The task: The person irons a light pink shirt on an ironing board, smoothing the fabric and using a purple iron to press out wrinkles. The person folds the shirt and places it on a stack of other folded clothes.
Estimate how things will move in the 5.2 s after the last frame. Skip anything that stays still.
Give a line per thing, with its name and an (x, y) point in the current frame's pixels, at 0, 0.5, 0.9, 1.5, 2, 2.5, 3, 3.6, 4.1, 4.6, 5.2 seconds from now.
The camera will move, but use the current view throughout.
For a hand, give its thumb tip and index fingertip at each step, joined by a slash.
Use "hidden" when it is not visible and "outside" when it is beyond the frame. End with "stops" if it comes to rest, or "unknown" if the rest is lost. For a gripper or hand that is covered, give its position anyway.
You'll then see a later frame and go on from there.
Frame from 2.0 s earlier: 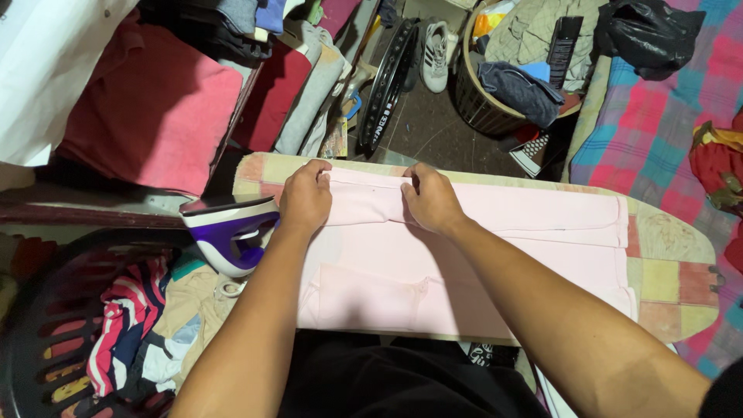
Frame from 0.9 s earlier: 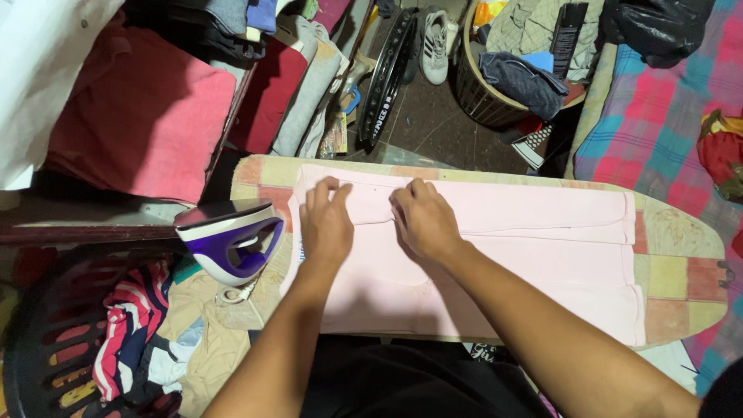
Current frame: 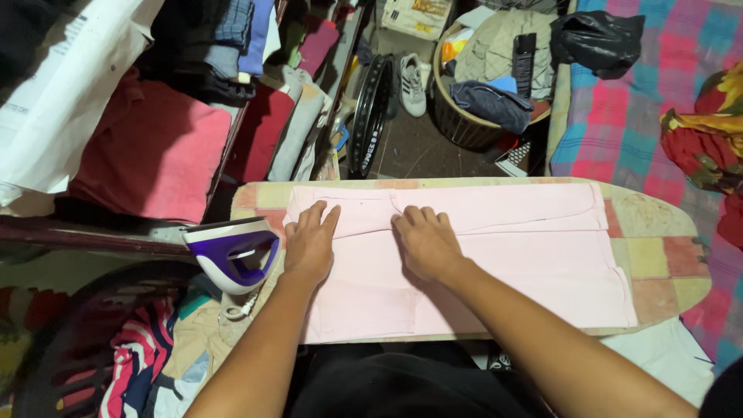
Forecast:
purple and white iron: (234, 252) (234, 252) (215, 227) (179, 262) (282, 279) (396, 250) (377, 241) (431, 245) (442, 258) (409, 254) (395, 256)
left hand: (319, 241)/(337, 207) (282, 284)/(265, 263) (239, 248)/(196, 252) (155, 255)/(162, 258) (274, 254)/(294, 257) (346, 229)/(357, 224) (345, 245)/(345, 218) (335, 245)/(335, 210) (333, 251)/(333, 214) (330, 247)/(336, 224) (327, 249)/(335, 222)
right hand: (406, 239)/(399, 220) (382, 277)/(377, 261) (405, 284)/(399, 264) (413, 274)/(408, 249) (298, 314)/(299, 264) (395, 249)/(401, 212) (374, 232)/(381, 209) (422, 229)/(427, 213) (439, 244)/(440, 222) (409, 251)/(399, 232) (394, 251)/(385, 235)

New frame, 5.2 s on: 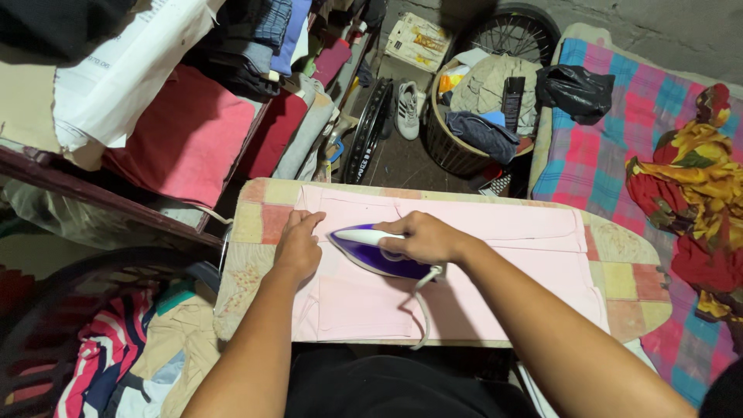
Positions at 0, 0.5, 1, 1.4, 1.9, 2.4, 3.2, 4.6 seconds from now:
purple and white iron: (383, 250) (389, 251) (399, 251) (375, 248) (388, 248) (401, 251) (399, 238) (418, 234)
right hand: (383, 245)/(373, 231) (386, 246)/(380, 233) (398, 245)/(393, 233) (371, 240)/(367, 227) (383, 243)/(375, 229) (399, 245)/(394, 233) (401, 226)/(394, 215) (415, 217)/(416, 208)

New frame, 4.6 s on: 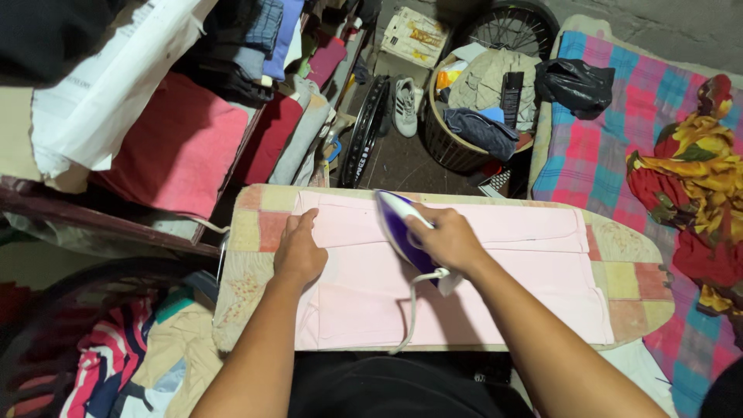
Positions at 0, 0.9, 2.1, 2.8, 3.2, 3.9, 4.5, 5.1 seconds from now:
purple and white iron: (413, 236) (378, 240) (403, 248) (401, 245) (369, 239) (435, 244) (407, 244) (368, 251)
right hand: (410, 218)/(411, 209) (371, 221)/(368, 209) (398, 229)/(399, 220) (396, 224)/(397, 223) (362, 217)/(362, 214) (439, 223)/(438, 221) (401, 219)/(407, 210) (361, 233)/(359, 229)

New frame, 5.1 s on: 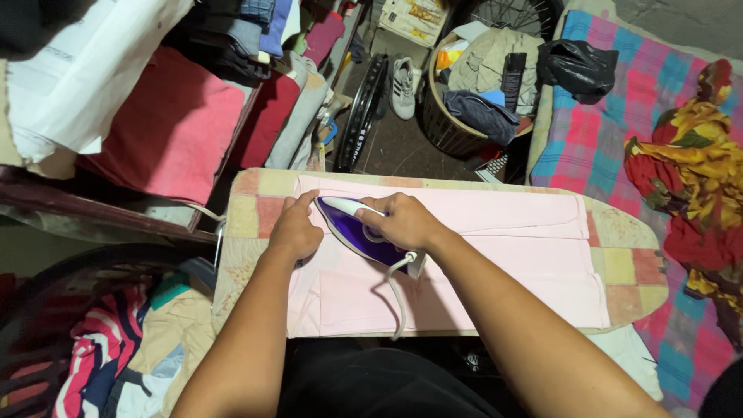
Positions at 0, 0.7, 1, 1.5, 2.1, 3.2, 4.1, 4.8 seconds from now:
purple and white iron: (366, 231) (374, 227) (412, 238) (503, 294) (489, 281) (217, 194) (216, 221) (298, 243)
left hand: (309, 234)/(315, 193) (307, 237)/(310, 196) (310, 241)/(308, 199) (296, 249)/(296, 204) (380, 234)/(386, 230) (244, 227)/(226, 210) (249, 257)/(212, 234) (395, 275)/(378, 247)
right hand: (358, 213)/(356, 209) (374, 210)/(380, 202) (410, 213)/(419, 206) (523, 274)/(515, 263) (494, 273)/(482, 252) (403, 281)/(395, 268) (456, 332)/(449, 320) (580, 295)/(597, 285)

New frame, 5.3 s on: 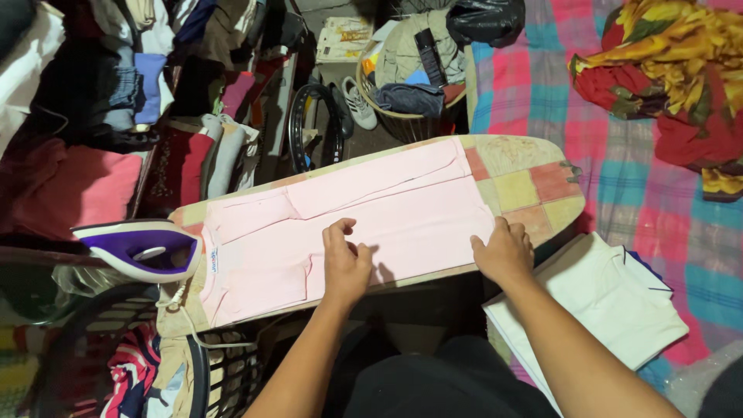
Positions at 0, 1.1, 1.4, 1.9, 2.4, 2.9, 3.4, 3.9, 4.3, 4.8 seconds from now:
light pink shirt: (354, 229) (313, 264) (312, 265) (309, 266) (334, 248) (365, 241) (351, 239) (319, 240) (313, 256) (333, 258)
left hand: (362, 246)/(352, 222) (420, 178)/(424, 177) (418, 170)/(419, 159) (418, 170)/(418, 168) (440, 152)/(439, 148) (435, 153)/(441, 148) (394, 150)/(405, 138) (320, 165)/(326, 153) (271, 196)/(271, 184) (259, 235)/(264, 226)
right hand: (473, 240)/(500, 218) (453, 251)/(465, 243) (453, 245)/(465, 243) (455, 250)/(465, 247) (482, 240)/(488, 240) (476, 236)/(485, 232) (430, 227)/(443, 217) (337, 252)/(345, 235) (279, 289)/(288, 272) (272, 320)/(274, 306)

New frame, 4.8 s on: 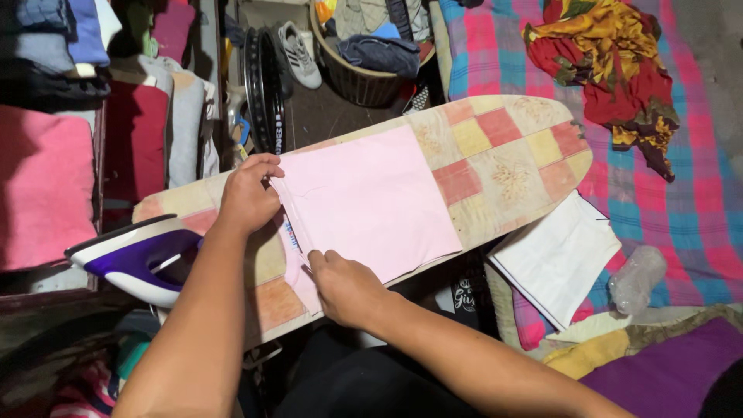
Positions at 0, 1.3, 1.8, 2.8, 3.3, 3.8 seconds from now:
light pink shirt: (362, 215) (348, 205) (347, 199) (355, 199) stops
left hand: (274, 186)/(280, 176) (298, 266)/(283, 252) (284, 276)/(267, 261) (313, 288)/(317, 239) (292, 290)/(285, 264) (162, 260)/(99, 276)
right hand: (320, 285)/(320, 268) (441, 255)/(432, 238) (439, 247)/(435, 239) (431, 278)/(422, 241) (424, 275)/(417, 238) (302, 304)/(284, 265)

